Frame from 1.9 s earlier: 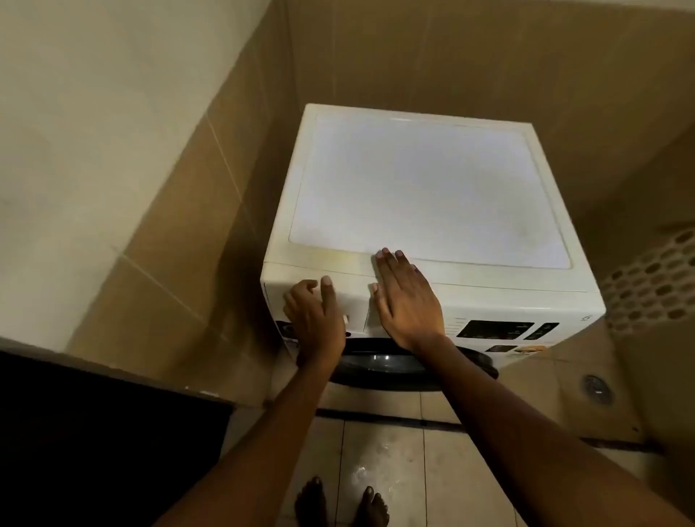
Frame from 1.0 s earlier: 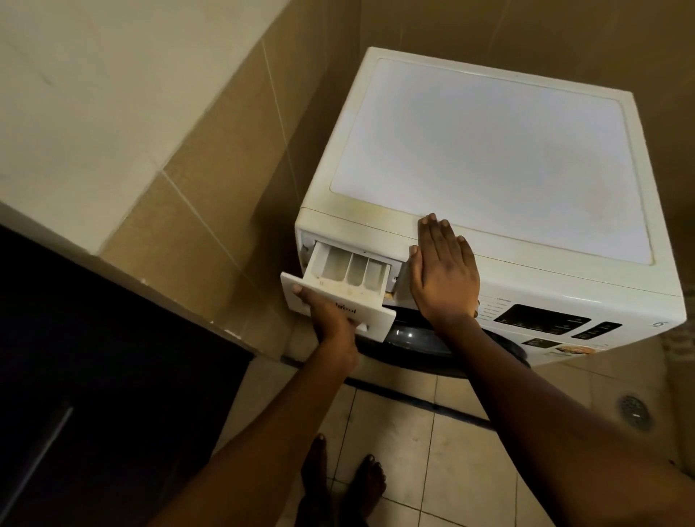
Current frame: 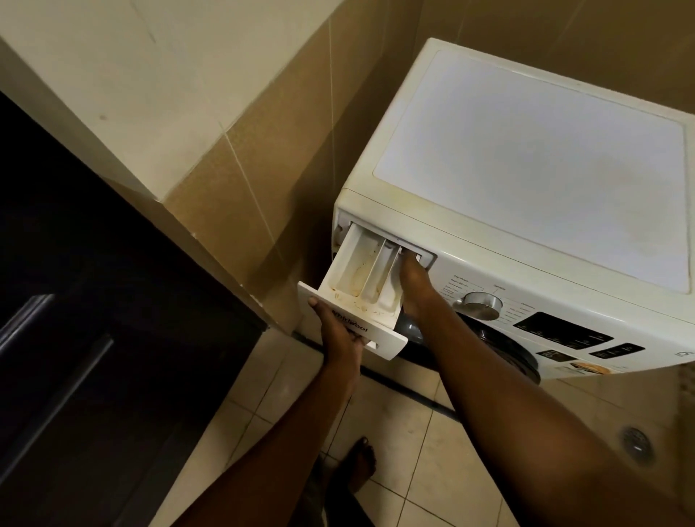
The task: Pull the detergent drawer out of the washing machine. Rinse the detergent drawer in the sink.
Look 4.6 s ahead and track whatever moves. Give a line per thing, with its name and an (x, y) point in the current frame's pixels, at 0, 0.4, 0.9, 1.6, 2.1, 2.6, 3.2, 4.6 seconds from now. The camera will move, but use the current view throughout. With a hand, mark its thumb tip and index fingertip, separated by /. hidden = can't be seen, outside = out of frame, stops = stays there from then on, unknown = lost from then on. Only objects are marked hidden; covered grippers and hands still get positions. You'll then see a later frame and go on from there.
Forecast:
white detergent drawer: (362, 283) (340, 313) (351, 321) (555, 414) outside outside outside outside
left hand: (316, 298)/(339, 290) (268, 341)/(294, 327) (245, 279)/(300, 289) (509, 291)/(516, 326) outside outside outside outside
right hand: (403, 243)/(398, 262) (379, 293)/(368, 314) (450, 298)/(461, 286) (671, 500)/(640, 503) outside unknown

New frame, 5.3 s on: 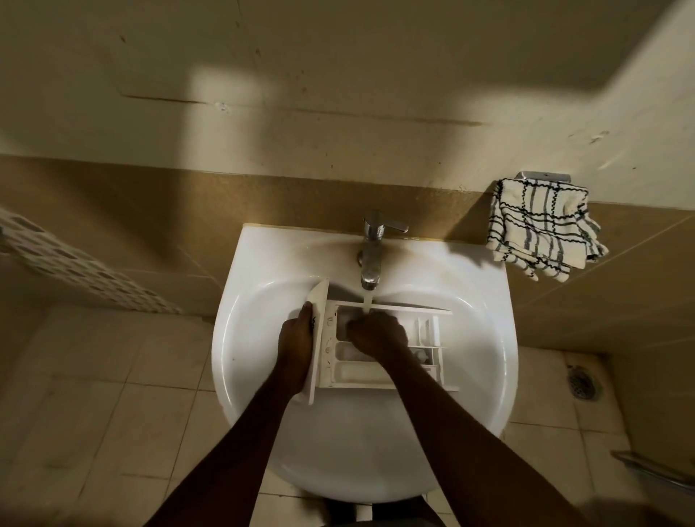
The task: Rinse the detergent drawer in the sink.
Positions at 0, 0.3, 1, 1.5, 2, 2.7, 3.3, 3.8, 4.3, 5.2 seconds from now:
white detergent drawer: (376, 348) (376, 346) (379, 346) (376, 347) (375, 346) (414, 351) stops
left hand: (306, 305)/(326, 321) (305, 305)/(325, 321) (306, 304)/(325, 318) (306, 304)/(326, 320) (307, 302)/(325, 318) (340, 317)/(358, 328) stops
right hand: (354, 323)/(355, 328) (376, 326)/(377, 331) (345, 327)/(340, 325) (417, 330)/(436, 310) (416, 335)/(425, 309) (354, 371)/(356, 334) (354, 359)/(355, 324) (351, 382)/(354, 343) (352, 387)/(355, 345) (342, 353)/(347, 324)

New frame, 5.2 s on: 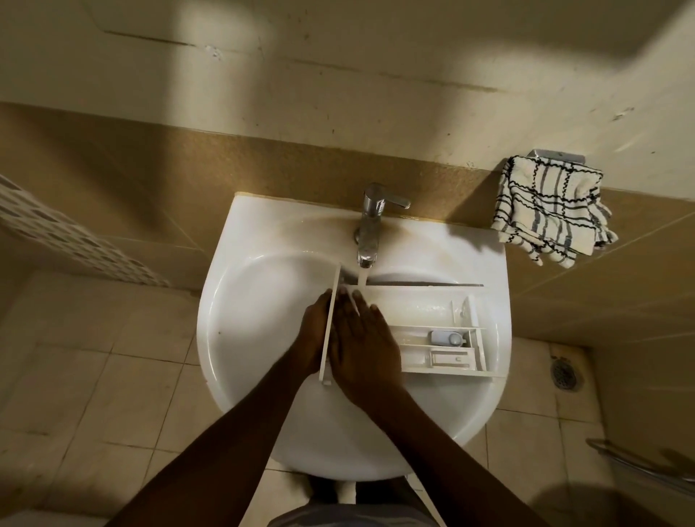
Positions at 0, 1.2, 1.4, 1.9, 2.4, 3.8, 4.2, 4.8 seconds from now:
white detergent drawer: (406, 330) (354, 324) (352, 324) (352, 324) (353, 322) (353, 320) (351, 333) (352, 334)
left hand: (333, 296)/(348, 308) (291, 266)/(306, 293) (290, 267)/(307, 293) (291, 267)/(308, 287) (291, 266)/(308, 286) (286, 278)/(302, 300) (254, 294)/(272, 315) (295, 302)/(319, 305)
right hand: (334, 331)/(340, 302) (345, 307)/(343, 280) (368, 318)/(345, 278) (356, 315)/(333, 275) (345, 315)/(327, 275) (434, 296)/(414, 284) (418, 305)/(421, 321) (398, 319)/(407, 295)

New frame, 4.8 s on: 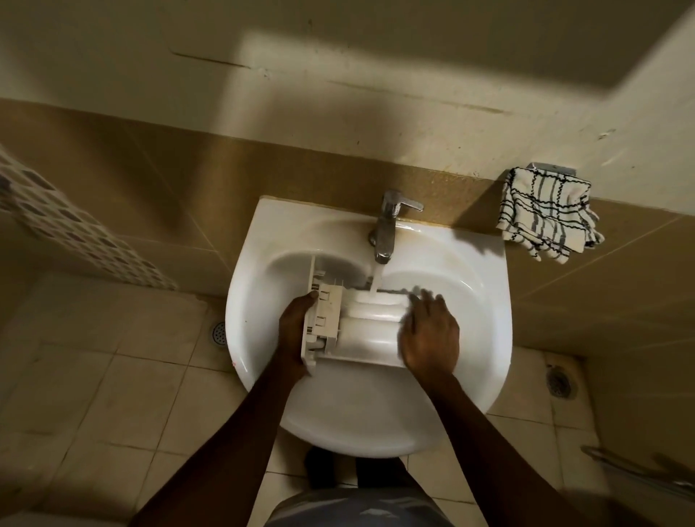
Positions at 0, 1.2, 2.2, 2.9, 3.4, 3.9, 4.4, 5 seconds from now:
right hand: (409, 312)/(417, 291) (411, 298)/(409, 301) (384, 295)/(379, 294) (407, 320)/(415, 300) (410, 291)/(416, 296) (402, 320)/(410, 301) (403, 289)/(414, 300) (396, 299)/(408, 299)

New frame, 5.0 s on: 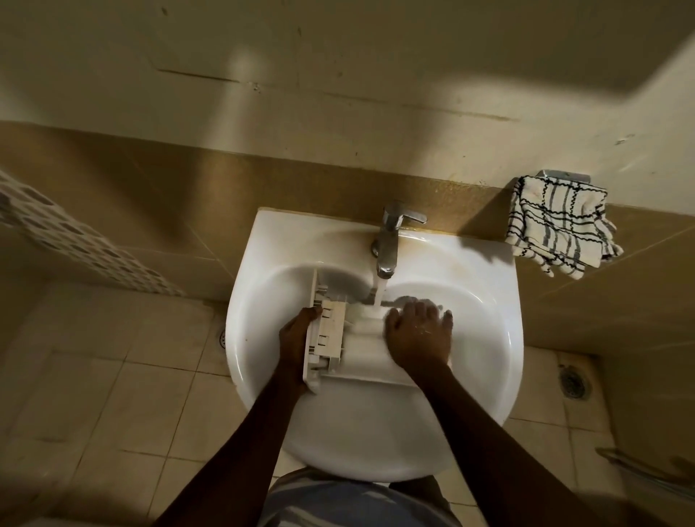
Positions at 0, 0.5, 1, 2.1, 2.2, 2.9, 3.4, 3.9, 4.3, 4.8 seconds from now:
white detergent drawer: (371, 342) (375, 344) (407, 347) (427, 337) (427, 337) (426, 339) (386, 342) (372, 338) (374, 337) (359, 344)
left hand: (324, 309)/(333, 313) (324, 310)/(336, 314) (345, 311)/(377, 321) (350, 296)/(383, 302) (350, 300)/(381, 302) (349, 300)/(379, 301) (335, 311)/(345, 319) (321, 304)/(324, 308) (321, 305)/(325, 310) (288, 289)/(312, 305)
right hand: (400, 312)/(413, 310) (402, 325)/(412, 304) (444, 313)/(450, 306) (362, 358)/(359, 331) (367, 335)/(364, 312) (359, 333)/(358, 303) (386, 308)/(389, 309) (395, 299)/(397, 305) (422, 308)/(423, 309) (410, 311)/(400, 317)

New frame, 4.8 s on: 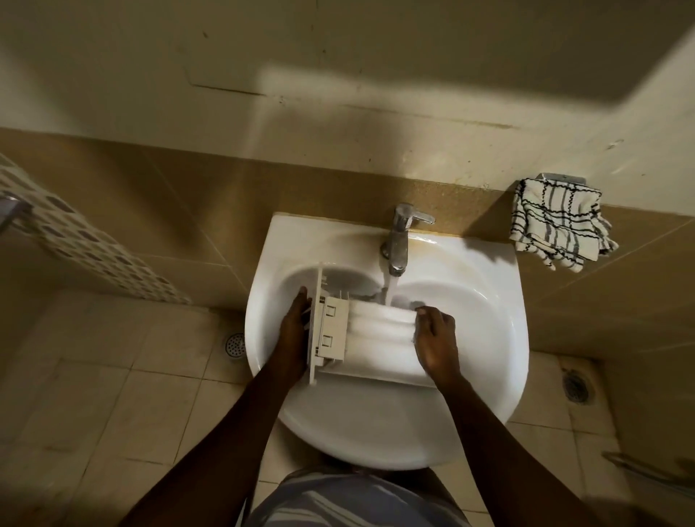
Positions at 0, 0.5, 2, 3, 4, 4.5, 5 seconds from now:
white detergent drawer: (372, 340) (378, 343) (369, 325) (375, 328) (394, 323) (383, 322) (378, 305)
left hand: (306, 288)/(326, 304) (325, 293)/(343, 291) (385, 297)/(373, 297) (406, 301)/(378, 299) (392, 299)/(377, 298) (377, 294)/(371, 294) (401, 283)/(390, 291)
right hand: (420, 308)/(410, 315) (469, 312)/(452, 306) (448, 297)/(421, 301) (451, 291)/(429, 302) (471, 284)/(446, 293) (459, 279)/(437, 290) (440, 256)/(424, 268)

